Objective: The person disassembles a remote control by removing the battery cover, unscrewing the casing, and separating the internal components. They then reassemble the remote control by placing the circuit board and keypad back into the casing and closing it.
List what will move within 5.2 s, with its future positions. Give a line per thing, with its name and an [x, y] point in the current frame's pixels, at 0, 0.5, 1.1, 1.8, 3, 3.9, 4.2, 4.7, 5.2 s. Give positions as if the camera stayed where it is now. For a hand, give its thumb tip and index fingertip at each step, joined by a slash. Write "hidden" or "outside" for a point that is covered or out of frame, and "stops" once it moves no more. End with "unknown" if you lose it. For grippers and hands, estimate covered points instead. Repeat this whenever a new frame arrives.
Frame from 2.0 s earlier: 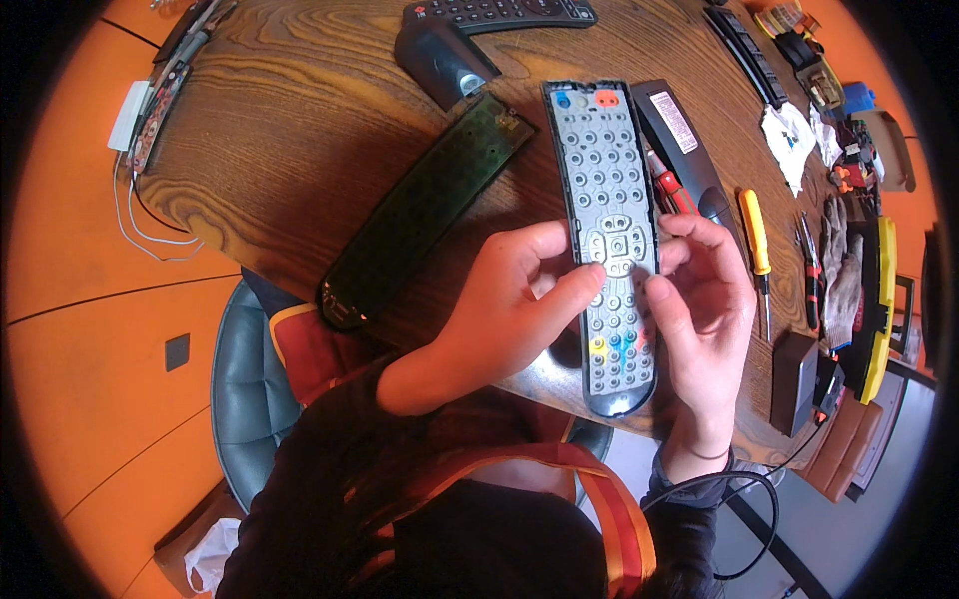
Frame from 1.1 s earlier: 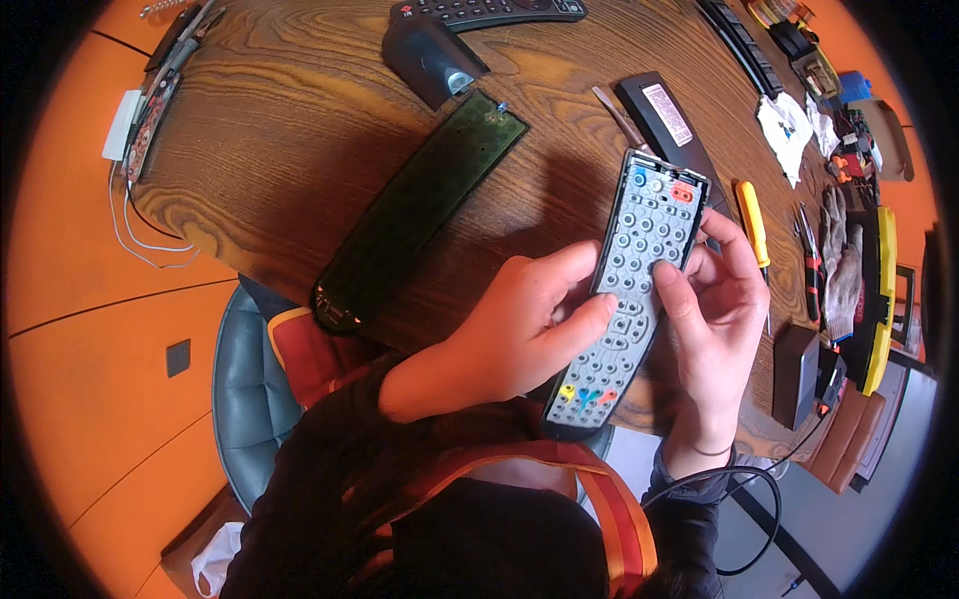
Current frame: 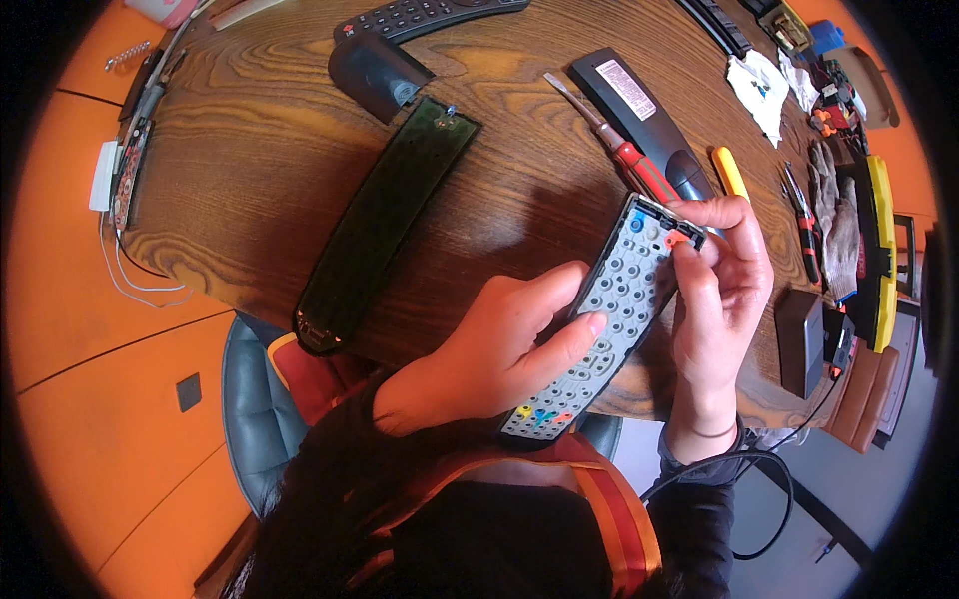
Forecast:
remote front casing with rubber keypad: [611, 326] [604, 318] [596, 333] [587, 337] [605, 345] [585, 322] [610, 305] [607, 290] [600, 285]
left hand: [597, 322]/[584, 314] [591, 309]/[596, 292] [590, 252]/[586, 240] [583, 250]/[566, 255] [603, 285]/[606, 244] [566, 250]/[576, 210] [611, 338]/[621, 248] [601, 318]/[604, 266] [597, 304]/[601, 250]
right hand: [680, 244]/[681, 213] [675, 245]/[678, 182] [639, 279]/[654, 198] [633, 276]/[648, 230] [625, 269]/[645, 257] [637, 263]/[660, 200] [679, 241]/[704, 177] [659, 254]/[690, 169] [641, 263]/[677, 148]

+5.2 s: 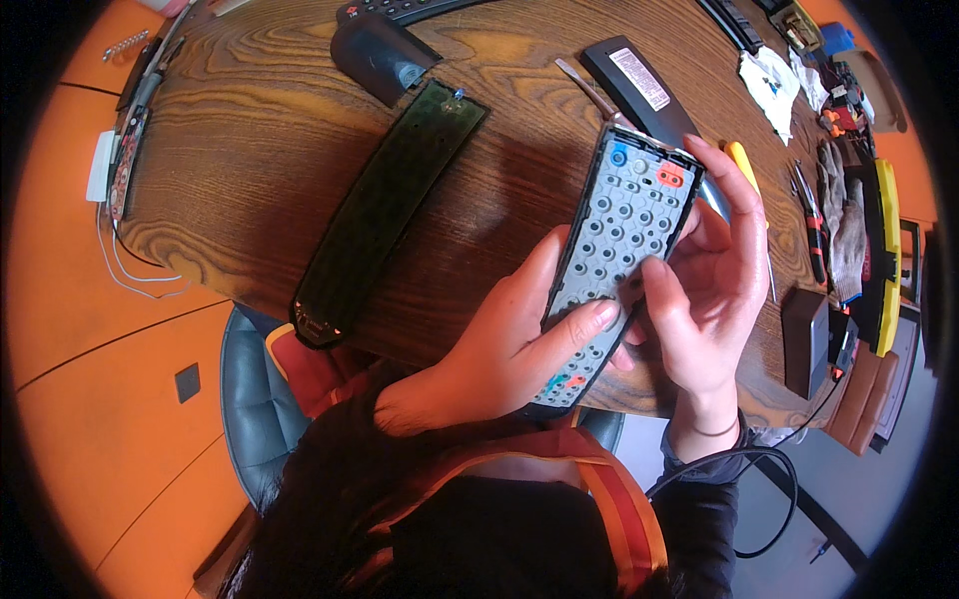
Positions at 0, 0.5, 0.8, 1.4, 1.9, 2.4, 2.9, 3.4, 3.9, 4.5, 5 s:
remote front casing with rubber keypad: [611, 279] [611, 281] [601, 275] [613, 249] [626, 247] [615, 251] [575, 261] [559, 257] [549, 262] [549, 262] [557, 250]
remote back casing with green circuit board: [384, 207] [384, 207] [384, 207] [384, 207] [384, 207] [384, 207] [384, 207] [384, 207] [413, 211] [670, 247] [759, 280]
left hand: [608, 298]/[613, 243] [606, 301]/[611, 244] [604, 296]/[610, 230] [623, 264]/[620, 252] [558, 255]/[593, 238] [570, 335]/[578, 234] [527, 351]/[520, 248] [399, 284]/[371, 211] [400, 318]/[393, 247] [574, 377]/[604, 292] [553, 313]/[526, 217]
right hand: [655, 258]/[695, 141] [663, 252]/[699, 139] [655, 268]/[680, 133] [662, 260]/[699, 133] [684, 214]/[717, 120] [678, 207]/[700, 124] [630, 214]/[664, 140] [606, 216]/[638, 138] [621, 219]/[636, 170] [704, 320]/[678, 149] [839, 238]/[753, 127]

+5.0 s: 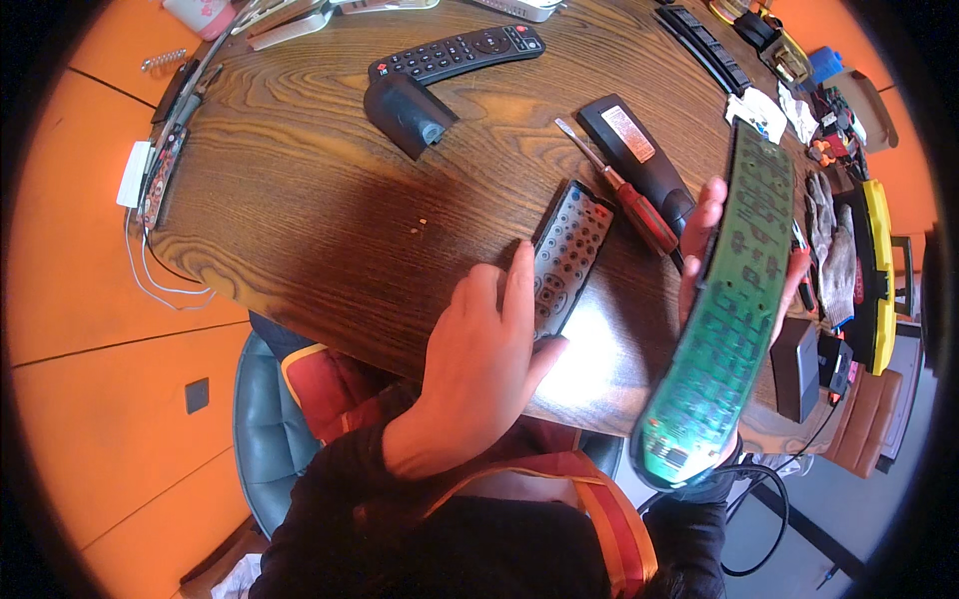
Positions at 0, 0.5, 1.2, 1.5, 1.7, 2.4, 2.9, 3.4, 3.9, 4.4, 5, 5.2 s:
remote front casing with rubber keypad: [553, 288] [513, 238] [562, 255] [554, 257] [553, 261] [498, 233] [503, 241] [503, 232] [523, 246] [521, 230] [572, 174] [587, 164]
remote back casing with green circuit board: [734, 307] [749, 294] [685, 290] [683, 291] [678, 291] [613, 293] [622, 299] [648, 296] [680, 281] [598, 284] [585, 254] [588, 260]
left hand: [550, 344]/[526, 258] [531, 261]/[519, 202] [515, 239]/[575, 208] [535, 273]/[559, 216] [529, 275]/[563, 234] [442, 183]/[528, 214] [500, 245]/[544, 224] [522, 246]/[528, 206] [535, 258]/[540, 205] [505, 265]/[506, 219] [530, 253]/[524, 227] [537, 248]/[530, 218]
right hand: [811, 260]/[724, 170] [785, 243]/[707, 184] [741, 213]/[623, 210] [742, 218]/[630, 198] [737, 220]/[634, 197] [679, 238]/[618, 192] [689, 238]/[610, 200] [720, 229]/[602, 214] [723, 221]/[630, 191] [650, 234]/[621, 179] [621, 234]/[595, 194] [626, 229]/[595, 196]

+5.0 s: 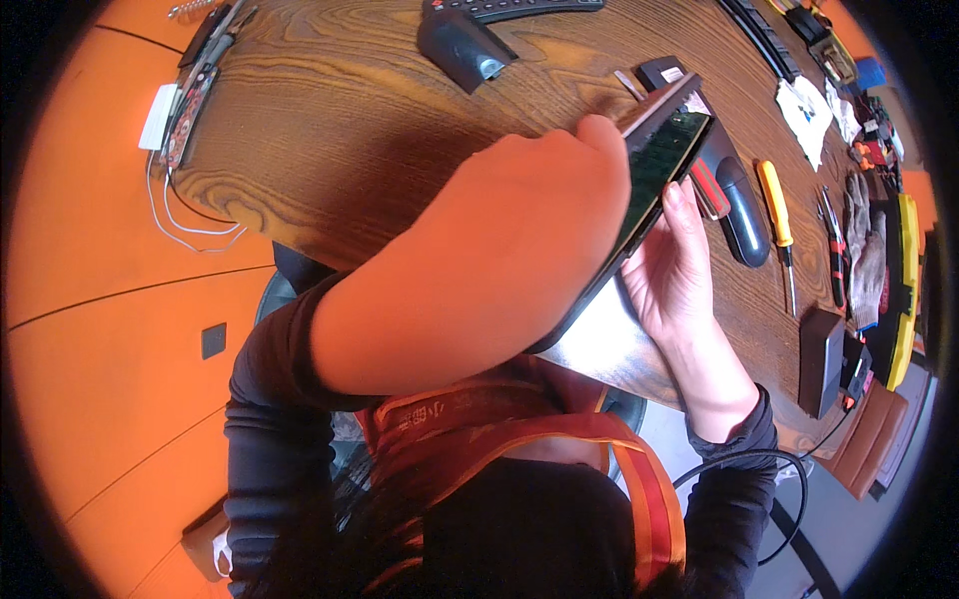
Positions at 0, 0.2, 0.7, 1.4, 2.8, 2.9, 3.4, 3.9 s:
remote front casing with rubber keypad: [641, 120] [657, 112] [540, 140] [653, 146] [655, 222] [651, 241] [672, 284] [673, 295]
remote back casing with green circuit board: [640, 207] [643, 213] [622, 231] [671, 173] [635, 207] [636, 226] [665, 264] [663, 276]
left hand: [593, 194]/[589, 166] [601, 189]/[595, 158] [559, 122]/[582, 115] [605, 227]/[606, 176] [586, 335]/[588, 297] [569, 335]/[572, 301] [570, 358]/[561, 307] [571, 362]/[568, 313]
right hand: [679, 190]/[653, 148] [684, 187]/[653, 151] [682, 180]/[642, 153] [650, 201]/[648, 170] [714, 207]/[696, 146] [743, 201]/[720, 149] [794, 238]/[753, 186] [804, 249]/[767, 205]

